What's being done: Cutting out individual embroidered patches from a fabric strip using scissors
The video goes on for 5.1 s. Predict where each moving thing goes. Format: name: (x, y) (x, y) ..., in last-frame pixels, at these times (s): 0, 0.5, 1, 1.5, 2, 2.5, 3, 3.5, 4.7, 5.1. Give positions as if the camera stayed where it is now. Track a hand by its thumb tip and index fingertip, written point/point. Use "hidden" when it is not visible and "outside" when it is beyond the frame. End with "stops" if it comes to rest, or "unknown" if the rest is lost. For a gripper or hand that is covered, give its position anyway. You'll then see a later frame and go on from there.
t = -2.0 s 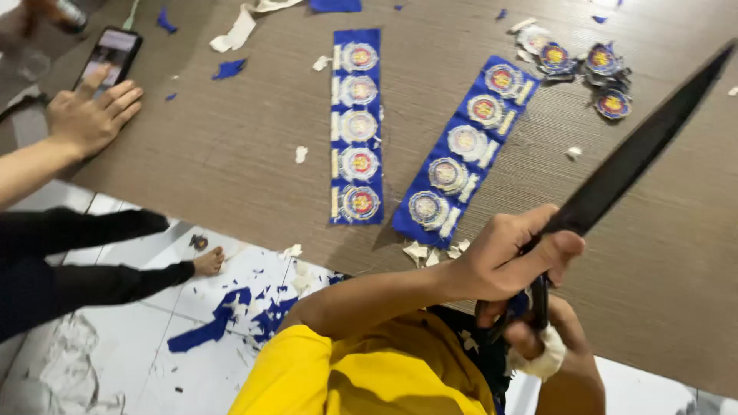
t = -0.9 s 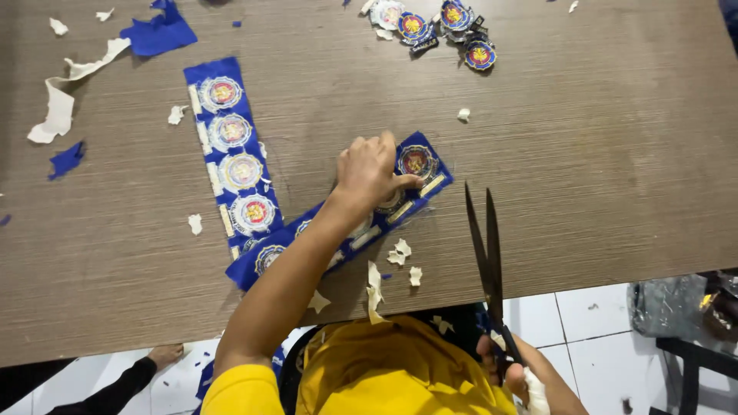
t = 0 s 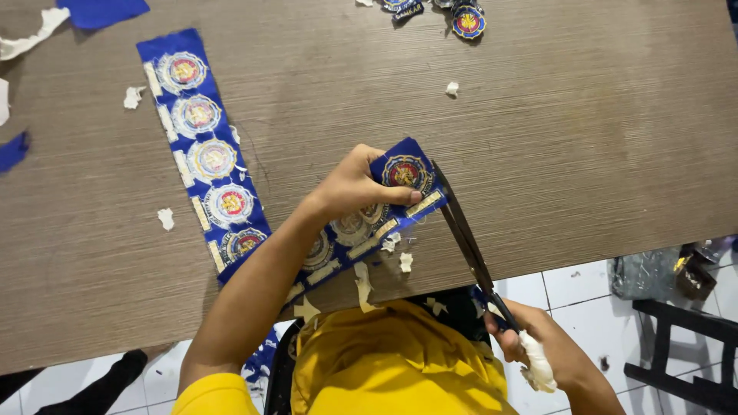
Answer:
large black scissors: (476, 265) (473, 263) (477, 259) (490, 262) (462, 271) (462, 261) stops
left hand: (419, 200)/(413, 191) (417, 208)/(411, 197) (413, 217)/(411, 201) (401, 221)/(406, 201) (400, 217)/(403, 166) (399, 218)/(413, 143) (398, 220)/(416, 145) (397, 220)/(417, 144) (400, 198)/(406, 150) (409, 192)/(398, 192)
right hand: (504, 332)/(493, 334) (490, 324)/(495, 335) (499, 324)/(495, 328) (526, 334)/(492, 330) (496, 339)/(485, 344) (492, 336)/(494, 338) (497, 338)/(494, 336) (488, 332)/(494, 337) (476, 330)/(497, 339) (472, 328)/(481, 336)

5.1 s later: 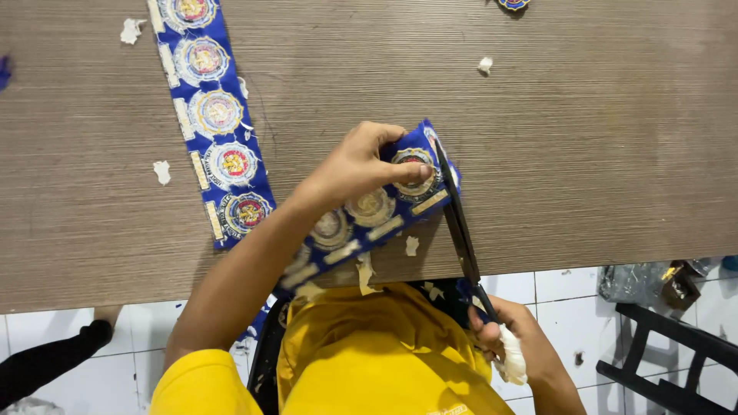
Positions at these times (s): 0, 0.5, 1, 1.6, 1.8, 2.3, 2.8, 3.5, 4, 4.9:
blue fabric strip of embroidered patches: (369, 207) (394, 226) (393, 228) (391, 230) stops
left hand: (431, 173)/(418, 171) (435, 186)/(438, 171) (431, 190)/(426, 152) (429, 196)/(422, 143) (428, 198)/(422, 143) (429, 204)/(420, 145) (429, 201)/(419, 146) (427, 200)/(414, 140) (428, 203)/(409, 127) (427, 200)/(414, 116)
right hand: (473, 320)/(480, 329) (499, 334)/(469, 327) (495, 330)/(462, 319) (487, 326)/(460, 309) (491, 329)/(462, 317) (495, 328)/(463, 318) (488, 328)/(466, 315) (485, 319)/(477, 318) stops

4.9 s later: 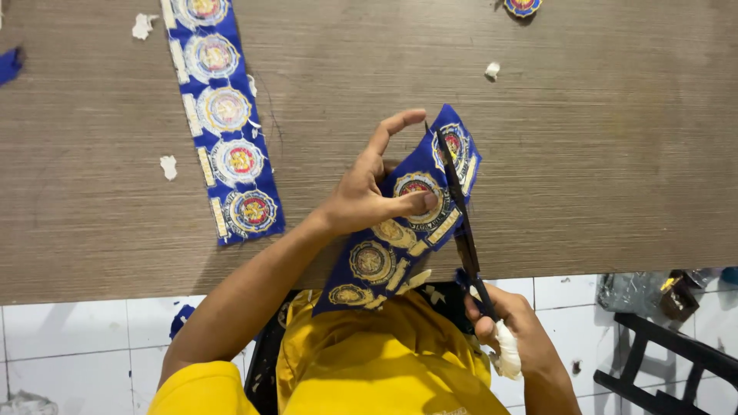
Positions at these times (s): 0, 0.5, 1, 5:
large black scissors: (465, 244) (463, 244) (463, 243) (455, 279)
blue fabric strip of embroidered patches: (395, 234) (397, 231) (395, 231) (342, 233)
left hand: (435, 201)/(423, 117) (433, 199)/(417, 118) (433, 197)/(421, 109) (400, 226)/(416, 174)

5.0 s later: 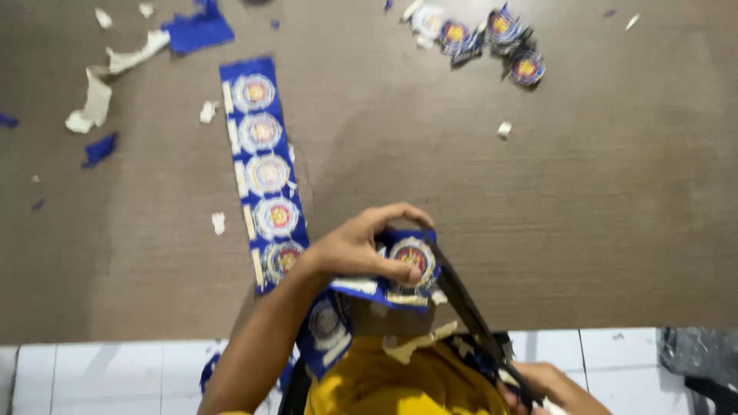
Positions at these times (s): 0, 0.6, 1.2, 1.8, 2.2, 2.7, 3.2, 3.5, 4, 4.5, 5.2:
large black scissors: (479, 329) (475, 330) (472, 333) (470, 332) (469, 331) (483, 315) (491, 305) (496, 299) (513, 294) (483, 339) (460, 349)
blue fabric strip of embroidered patches: (363, 282) (360, 289) (359, 293) (360, 293) (358, 295) (371, 287) (402, 266) (413, 255) (412, 218) (410, 206) (399, 224)
left hand: (416, 276)/(431, 226) (416, 284)/(432, 248) (418, 286)/(430, 258) (416, 292)/(430, 265) (418, 290)/(430, 268) (420, 275)/(425, 212) (433, 328)/(446, 325) (417, 285)/(455, 293) (398, 243)/(403, 232) (393, 221)/(398, 208) (397, 271)/(396, 277)
right hand: (520, 388)/(500, 381) (544, 412)/(492, 381) outside/(507, 410) outside/(510, 410) outside/(510, 408) (538, 407)/(500, 394) (537, 400)/(498, 379) (546, 411)/(496, 387) (549, 409)/(508, 382) (491, 398)/(490, 412) outside

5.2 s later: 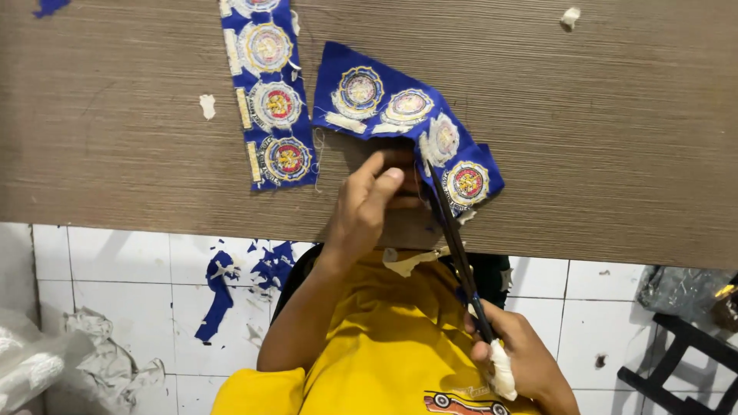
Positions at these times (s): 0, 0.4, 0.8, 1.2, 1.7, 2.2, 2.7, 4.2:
large black scissors: (462, 267) (473, 284) (471, 274) (484, 257) (492, 248) (500, 250) (490, 253) (681, 213)
blue fabric strip of embroidered patches: (421, 121) (420, 115) (399, 108) (382, 147) (421, 153) (421, 199) (400, 202) (454, 239)
left hand: (411, 177)/(409, 184) (419, 157)/(406, 172) (383, 146)/(396, 138) (403, 195)/(398, 174) (463, 215)/(474, 116) (477, 198)/(474, 191) (460, 199)/(452, 199) (460, 266)/(460, 243)
right hand: (464, 342)/(473, 338) (514, 360)/(478, 352) (506, 366)/(483, 347) (518, 343)/(477, 338) (530, 355)/(483, 333) (541, 352)/(483, 325) (540, 363)/(485, 333) (531, 238)/(560, 252)

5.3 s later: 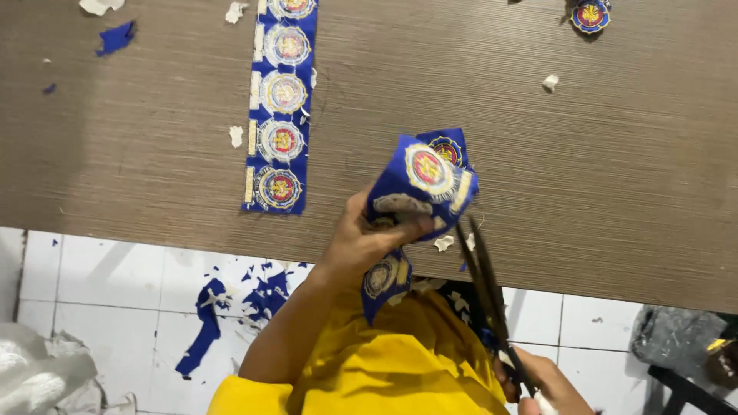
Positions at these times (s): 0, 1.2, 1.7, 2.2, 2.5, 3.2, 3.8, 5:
large black scissors: (492, 314) (478, 307) (473, 304) (477, 305) (481, 305) (485, 311) stops
blue fabric strip of embroidered patches: (406, 207) (409, 242) (407, 241) (405, 240) (405, 241) (430, 257) (436, 263) (428, 264)
left hand: (431, 222)/(424, 199) (431, 269)/(433, 202) (430, 268)/(430, 200) (429, 268)/(430, 202) (425, 268)/(431, 201) (443, 271)/(435, 223) (446, 273)/(439, 241) (436, 273)/(432, 246)
right hand: (526, 387)/(499, 383) (518, 393)/(495, 378) (525, 398)/(506, 387) (531, 375)/(512, 390) (531, 382)/(517, 392) (516, 398)/(481, 355) (510, 397)/(483, 371) (511, 395)/(503, 389)

